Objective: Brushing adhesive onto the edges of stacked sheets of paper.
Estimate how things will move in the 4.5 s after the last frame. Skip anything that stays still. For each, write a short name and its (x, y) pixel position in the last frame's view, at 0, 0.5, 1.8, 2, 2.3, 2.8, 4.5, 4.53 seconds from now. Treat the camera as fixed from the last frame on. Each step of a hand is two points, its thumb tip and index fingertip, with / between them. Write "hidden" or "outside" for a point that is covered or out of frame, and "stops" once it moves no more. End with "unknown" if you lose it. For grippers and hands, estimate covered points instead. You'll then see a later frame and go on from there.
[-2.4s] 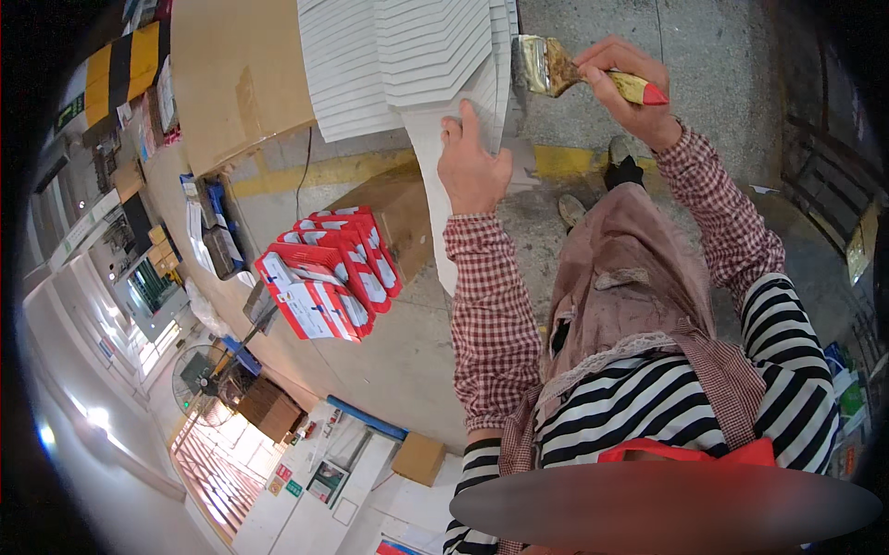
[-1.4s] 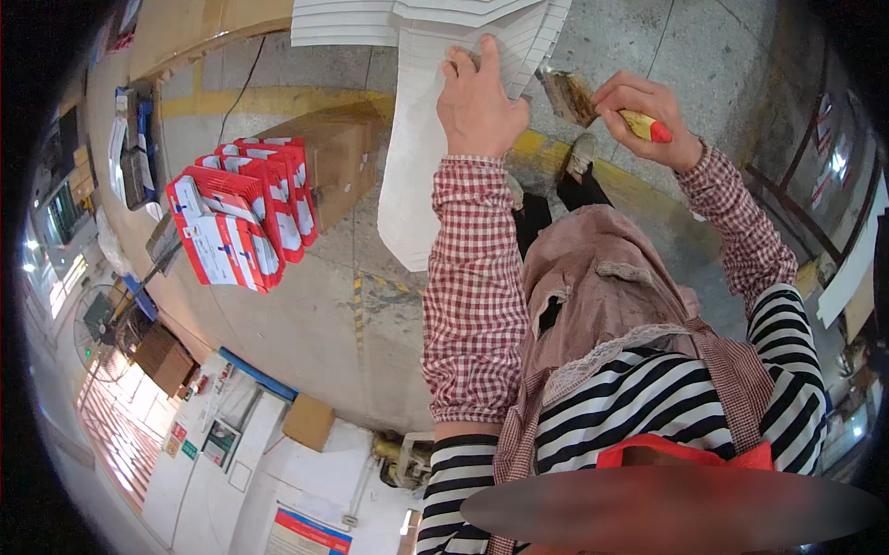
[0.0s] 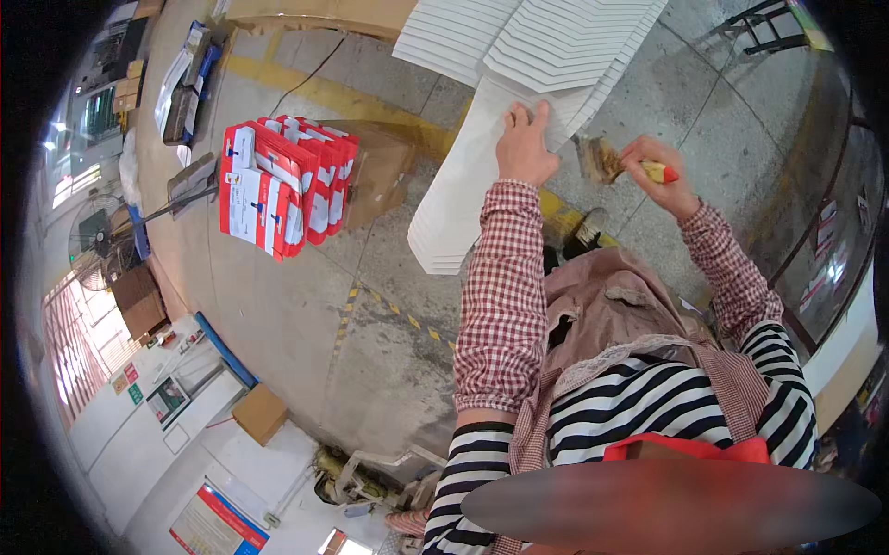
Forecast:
glue brush with yellow, red-tipped handle: (625, 165) (612, 160) (709, 172) (766, 141) (810, 97) hidden hidden hidden
left hand: (550, 154)/(540, 102) (547, 155)/(536, 104) (530, 159)/(520, 106) (543, 164)/(518, 114) (534, 124)/(488, 83) unknown
right hand: (630, 164)/(635, 165) (614, 163)/(620, 161) (719, 168)/(717, 173) (790, 146)/(778, 146) (832, 115)/(819, 109) unknown

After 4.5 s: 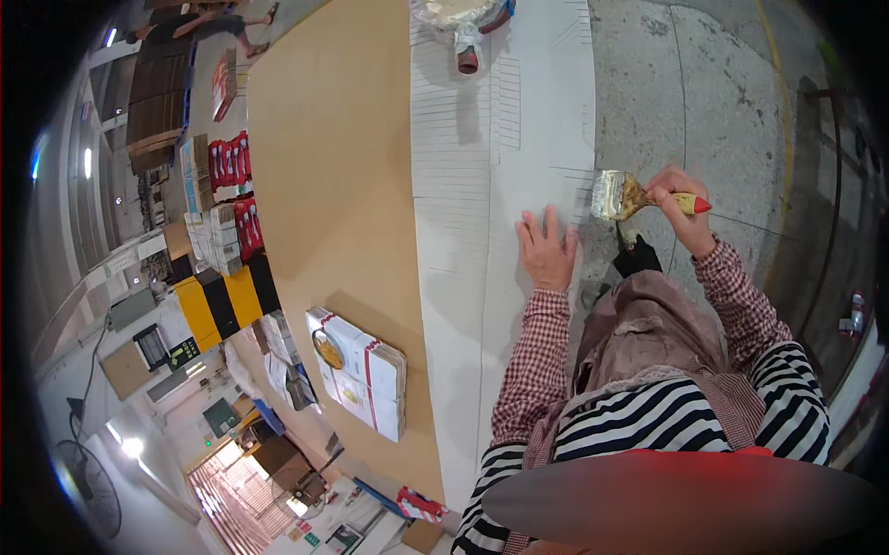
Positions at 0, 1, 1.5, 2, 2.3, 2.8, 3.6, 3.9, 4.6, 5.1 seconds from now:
glue brush with yellow, red-tipped handle: (649, 198) (629, 194) (631, 211) (642, 235) (619, 247) (640, 252) outside outside outside (680, 137)
left hand: (572, 231)/(548, 206) (562, 233)/(553, 213) (565, 227)/(553, 208) (579, 256)/(541, 235) (563, 255)/(544, 233) (569, 258)/(548, 233) (581, 268)/(542, 251) (585, 268)/(543, 250) (575, 274)/(538, 255) (578, 259)/(544, 235)
right hand: (657, 192)/(656, 198) (635, 192)/(637, 194) (632, 216)/(635, 216) (646, 239)/(648, 239) (621, 251)/(625, 249) (644, 254)/(649, 254) outside outside outside (725, 125)/(702, 122)

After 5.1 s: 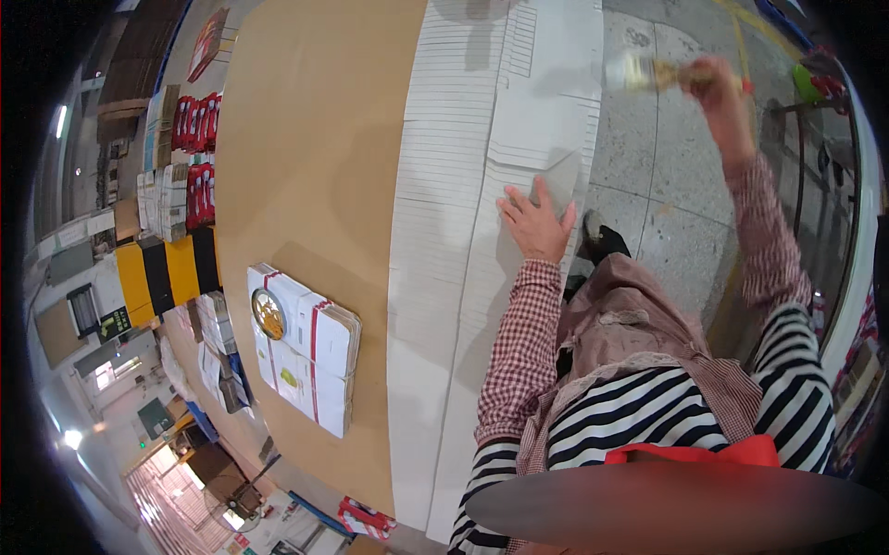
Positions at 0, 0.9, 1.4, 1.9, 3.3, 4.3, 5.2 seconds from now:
glue brush with yellow, red-tipped handle: (678, 75) (630, 185) (633, 198) (641, 180) (613, 244) (595, 297) (589, 328)
left hand: (569, 204)/(534, 176) (554, 210)/(530, 184) (554, 213)/(529, 185) (565, 220)/(530, 190) (542, 275)/(523, 249) (538, 315)/(514, 290) (534, 350)/(506, 329)
right hand: (716, 64)/(697, 64) (635, 181)/(637, 188) (634, 188)/(635, 194) (646, 174)/(647, 182) (618, 244)/(620, 249) (598, 299)/(601, 299) (592, 329)/(596, 330)

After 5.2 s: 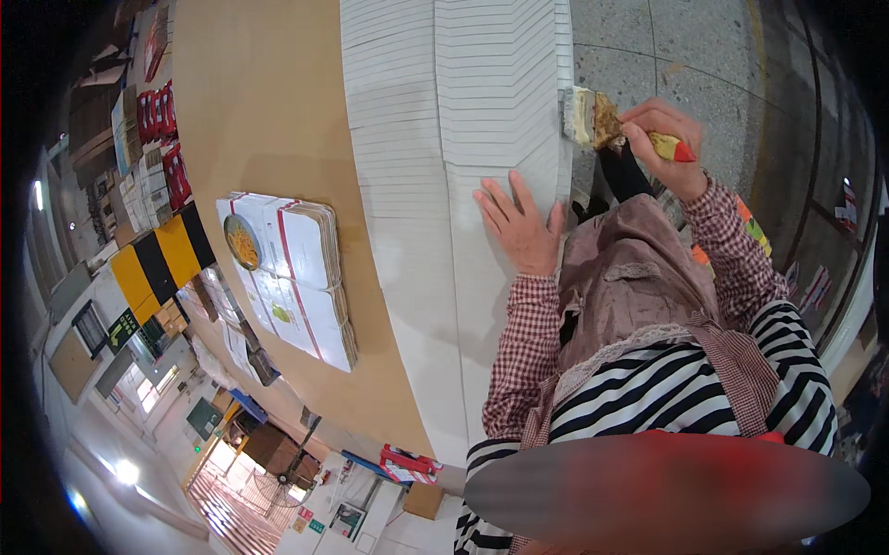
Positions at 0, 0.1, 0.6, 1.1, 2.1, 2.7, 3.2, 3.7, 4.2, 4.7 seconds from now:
glue brush with yellow, red-tipped handle: (625, 130) (620, 152) (615, 188) (610, 208) (599, 259) (588, 313) (584, 323) (584, 341) (577, 344) (574, 368)
left hand: (557, 200)/(513, 173) (548, 202)/(511, 172) (543, 200)/(508, 173) (533, 240)/(505, 215) (531, 277)/(504, 253) (539, 277)/(505, 255) (528, 303)/(506, 282) (535, 311)/(502, 297) (516, 329)/(500, 312) (532, 330)/(506, 316)
right hand: (630, 130)/(635, 133) (624, 153)/(628, 154) (618, 189)/(621, 188) (613, 213)/(616, 212) (602, 262)/(605, 261) (592, 314)/(593, 313) (586, 326)/(587, 326) (586, 342)/(588, 340) (579, 348)/(582, 348) (576, 368)/(578, 367)

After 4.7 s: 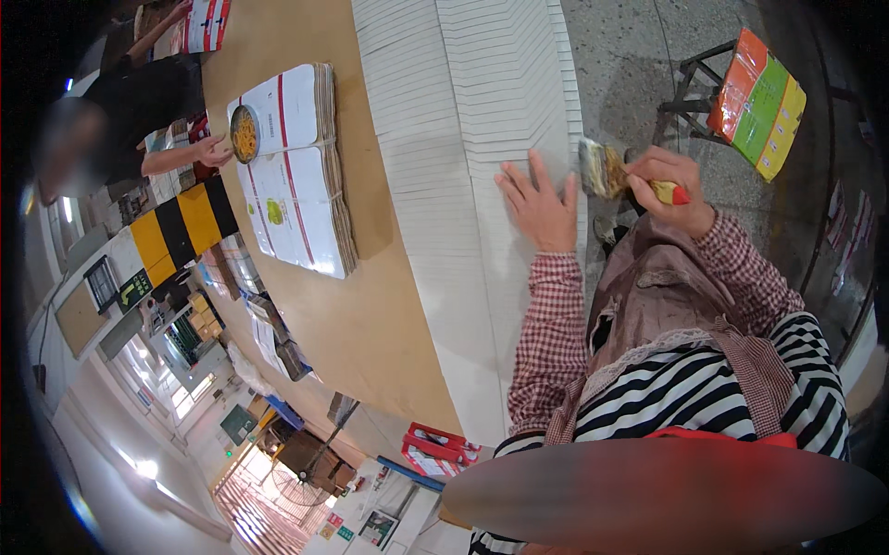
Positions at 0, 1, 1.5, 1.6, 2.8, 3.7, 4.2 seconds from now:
glue brush with yellow, red-tipped handle: (632, 179) (630, 227) (623, 233) (630, 249) (618, 285) (656, 247) (646, 260)
left hand: (568, 175)/(530, 151) (566, 207)/(534, 182) (554, 238)/(535, 215) (554, 236)/(536, 214) (556, 268)/(537, 249) (561, 289)/(537, 271) (554, 292)/(541, 272)
right hand: (635, 179)/(638, 177) (628, 223)/(632, 221) (624, 237)/(626, 234) (631, 249)/(633, 247) (620, 286)/(623, 282) (670, 244)/(660, 239) (652, 257)/(648, 251)

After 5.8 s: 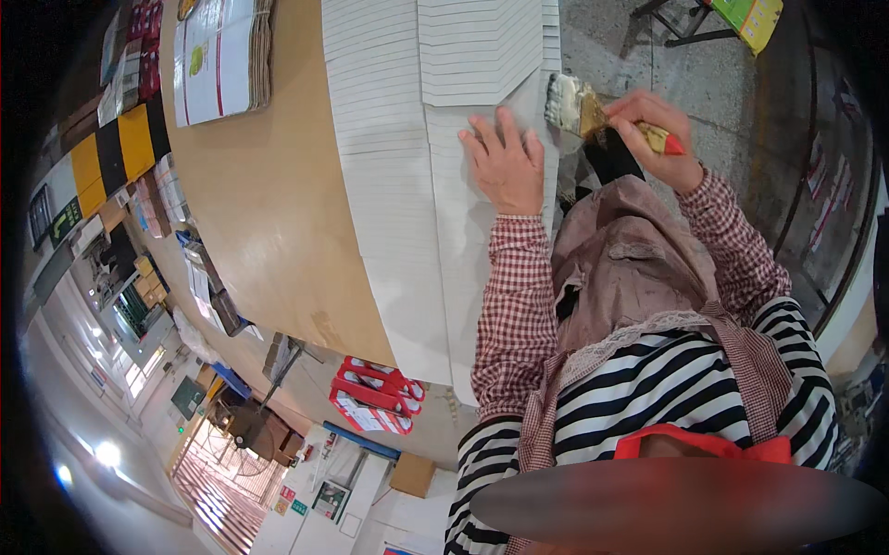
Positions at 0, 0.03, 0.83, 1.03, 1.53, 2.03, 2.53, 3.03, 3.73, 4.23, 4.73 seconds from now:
glue brush with yellow, red-tipped handle: (613, 119) (618, 124) (629, 155) (614, 173) (613, 178) (613, 219) (606, 219) (599, 246) (596, 278) (607, 298) (586, 312)
left hand: (535, 135)/(501, 108) (538, 136)/(501, 108) (523, 162)/(502, 139) (534, 167)/(500, 139) (521, 205)/(500, 179) (530, 201)/(501, 175) (522, 232)/(500, 208) (521, 228)/(496, 204) (515, 254)/(501, 231) (532, 275)/(493, 263) (512, 271)/(496, 253)
right hand: (628, 124)/(631, 124) (624, 128)/(628, 129) (634, 159)/(635, 159) (620, 178)/(623, 179) (620, 182)/(622, 182) (618, 222)/(620, 222) (612, 223)/(615, 221) (604, 248)/(606, 248) (599, 280)/(603, 279) (610, 299)/(611, 296) (589, 314)/(589, 311)

